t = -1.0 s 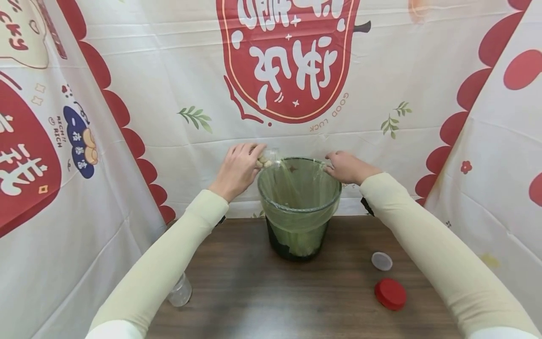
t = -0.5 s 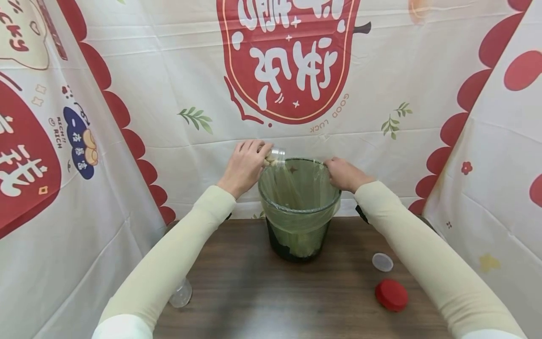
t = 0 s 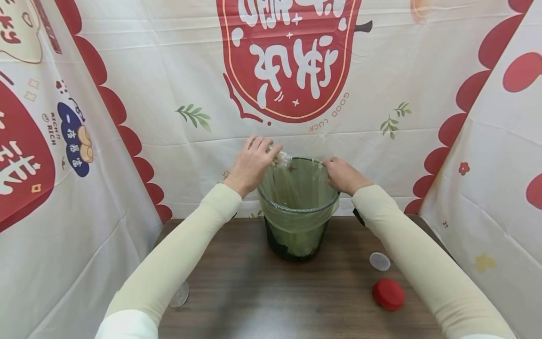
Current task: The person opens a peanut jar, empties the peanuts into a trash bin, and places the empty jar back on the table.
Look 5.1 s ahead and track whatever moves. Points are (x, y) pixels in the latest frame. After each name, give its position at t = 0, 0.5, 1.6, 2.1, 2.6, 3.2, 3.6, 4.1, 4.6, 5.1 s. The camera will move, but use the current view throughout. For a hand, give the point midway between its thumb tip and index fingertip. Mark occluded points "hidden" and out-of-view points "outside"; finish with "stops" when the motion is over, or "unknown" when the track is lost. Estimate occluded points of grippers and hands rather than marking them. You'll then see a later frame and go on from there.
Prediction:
small clear plastic jar: (276, 156) (282, 161) (286, 167) (282, 144) (281, 161) (267, 155) (266, 164) (265, 165) (246, 145) (217, 166)
left hand: (284, 153) (290, 158) (295, 159) (291, 137) (285, 160) (274, 152) (272, 160) (270, 160) (247, 140) (226, 167)

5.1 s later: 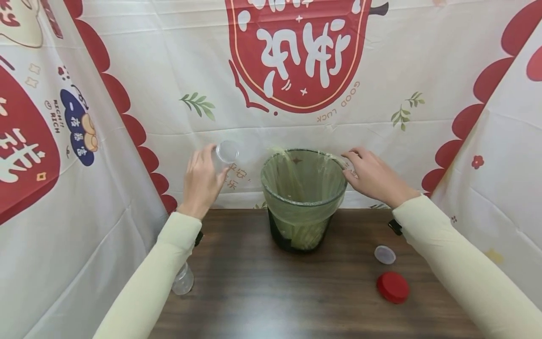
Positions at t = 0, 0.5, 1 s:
small clear plastic jar: (223, 156) (214, 196) (217, 228)
left hand: (231, 158) (225, 196) (226, 228)
right hand: (352, 162) (371, 189) (377, 220)

